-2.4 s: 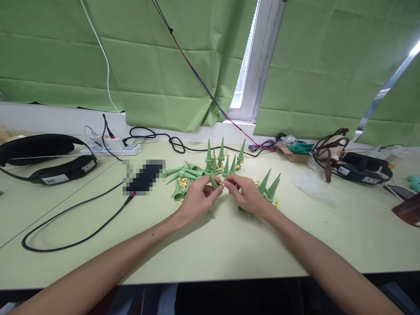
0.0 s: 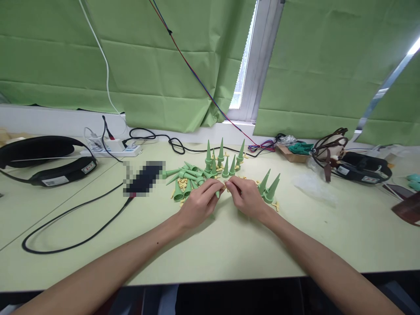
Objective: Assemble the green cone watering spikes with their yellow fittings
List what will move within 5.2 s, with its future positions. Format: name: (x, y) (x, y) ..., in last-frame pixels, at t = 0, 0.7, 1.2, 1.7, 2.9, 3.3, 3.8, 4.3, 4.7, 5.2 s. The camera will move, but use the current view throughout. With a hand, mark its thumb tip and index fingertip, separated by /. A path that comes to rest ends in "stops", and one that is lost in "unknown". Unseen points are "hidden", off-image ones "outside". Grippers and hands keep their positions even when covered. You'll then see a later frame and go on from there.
green cone watering spike: (217, 193) (218, 189) (218, 192) (227, 186) (237, 170) stops
left hand: (216, 192)/(226, 188) (222, 194)/(224, 181) (221, 199)/(226, 182) (227, 208)/(228, 212) (230, 218)/(225, 225) (230, 218)/(224, 226) stops
right hand: (228, 183)/(230, 193) (225, 184)/(223, 187) (222, 188)/(223, 195) (230, 174)/(231, 179) (243, 163)/(240, 167) (242, 161)/(240, 166) (243, 158)/(243, 156) (214, 177)/(213, 174) (207, 179)/(212, 178) (215, 183)/(217, 184)

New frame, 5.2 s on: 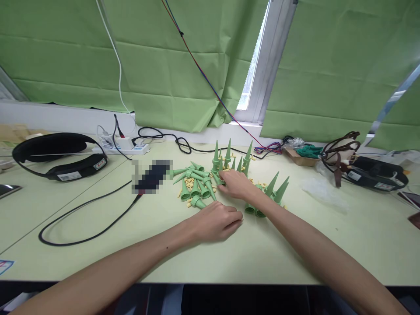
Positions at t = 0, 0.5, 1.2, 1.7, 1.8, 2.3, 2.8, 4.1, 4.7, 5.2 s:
left hand: (240, 221)/(231, 229) (238, 219)/(230, 228) (229, 182)/(221, 186) (222, 178)/(215, 185) (223, 178)/(216, 185) (226, 182)/(220, 188) (227, 183)/(220, 190) (228, 185)/(219, 192) (228, 186)/(220, 192) (228, 191)/(218, 196)
right hand: (222, 184)/(224, 184) (227, 191)/(228, 189) (227, 191)/(229, 184) (237, 183)/(234, 174) (241, 182)/(237, 175) (244, 184)/(240, 180) (249, 182)/(244, 179) (245, 184)/(246, 178) (243, 187)/(242, 183) (241, 185)/(239, 182)

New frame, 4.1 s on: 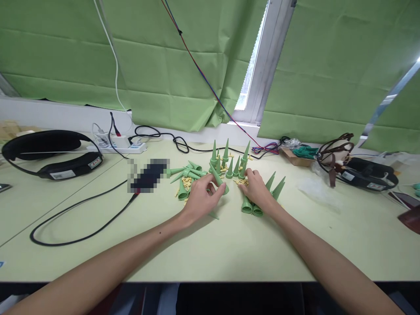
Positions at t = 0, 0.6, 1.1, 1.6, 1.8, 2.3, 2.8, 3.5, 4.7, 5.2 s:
green cone watering spike: (219, 180) (219, 181) (221, 185) (223, 189) (224, 189) (225, 188) (223, 189) (221, 191) (222, 191) (223, 188)
left hand: (225, 184)/(216, 191) (225, 185)/(217, 191) (225, 190)/(216, 195) (227, 196)/(219, 200) (228, 194)/(221, 201) (228, 194)/(226, 192) (225, 191)/(225, 189) (229, 191)/(226, 193) (222, 185)/(223, 184) (225, 193)/(222, 195)
right hand: (242, 184)/(243, 177) (240, 186)/(240, 182) (239, 185)/(237, 181) (242, 183)/(239, 186) (241, 186)/(240, 189) (238, 190)/(240, 192) (240, 188)/(241, 194) (236, 180)/(236, 184) stops

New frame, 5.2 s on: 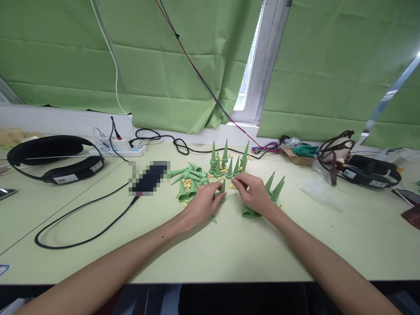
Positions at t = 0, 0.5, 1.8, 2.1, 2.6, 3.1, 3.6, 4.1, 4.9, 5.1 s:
green cone watering spike: (222, 189) (222, 189) (221, 184) (221, 186) (223, 187) (226, 180) (229, 187) (230, 190) (227, 181) (227, 181)
left hand: (225, 193)/(222, 196) (225, 190)/(219, 194) (225, 184)/(221, 187) (227, 186)/(223, 187) (226, 191)/(229, 190) (225, 188)/(225, 181) (226, 180)/(226, 195) (231, 189)/(225, 186) (225, 182)/(223, 190) (222, 176)/(226, 195)
right hand: (235, 181)/(234, 186) (235, 180)/(232, 185) (230, 185)/(230, 190) (229, 186)/(231, 193) (228, 185)/(232, 195) (232, 178)/(236, 188) (235, 179)/(235, 186) (234, 179)/(236, 189) (235, 178)/(235, 186) (235, 178)/(234, 186)

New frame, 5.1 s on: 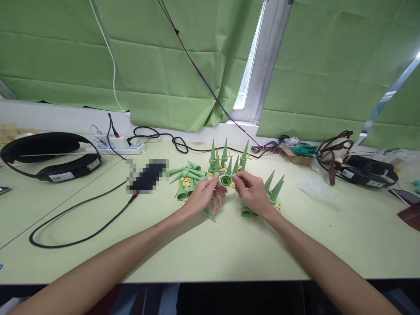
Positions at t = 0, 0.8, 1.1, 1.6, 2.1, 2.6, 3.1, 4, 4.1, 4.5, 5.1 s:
green cone watering spike: (226, 180) (223, 178) (225, 182) (224, 185) (224, 182) (226, 186) (228, 189) (228, 181) (227, 182) stops
left hand: (221, 174)/(225, 194) (230, 187)/(227, 189) (228, 189)/(226, 187) (225, 190)/(230, 186) (223, 188)/(229, 179) (225, 177)/(222, 196) (230, 189)/(223, 189) (223, 178)/(222, 190) (223, 177)/(222, 193) (228, 182)/(226, 190) (228, 188)/(226, 184)

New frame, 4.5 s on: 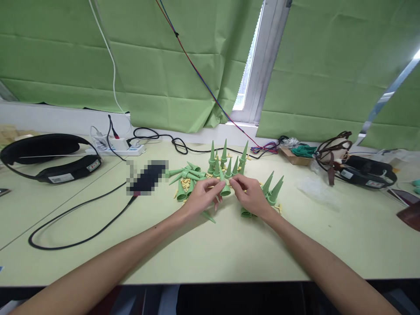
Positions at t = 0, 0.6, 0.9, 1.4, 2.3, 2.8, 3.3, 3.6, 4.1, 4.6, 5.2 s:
green cone watering spike: (224, 182) (223, 183) (222, 185) (223, 188) (227, 191) (225, 183) (224, 184) (224, 185) (225, 185) (229, 178) (230, 193)
left hand: (228, 183)/(226, 191) (228, 189)/(226, 185) (225, 189)/(227, 186) (224, 191)/(231, 189) (227, 184)/(221, 196) (229, 191)/(226, 185) (225, 181)/(222, 194) (223, 177)/(223, 191) (230, 188)/(225, 189) (227, 184)/(222, 185) (229, 187)/(223, 194)
right hand: (231, 180)/(234, 190) (230, 181)/(231, 190) (229, 181)/(231, 188) (230, 181)/(239, 192) (233, 179)/(235, 187) (233, 179)/(240, 192) (232, 179)/(234, 188) (232, 180)/(233, 188) (232, 180)/(242, 191) (235, 176)/(242, 188) (234, 178)/(237, 187)

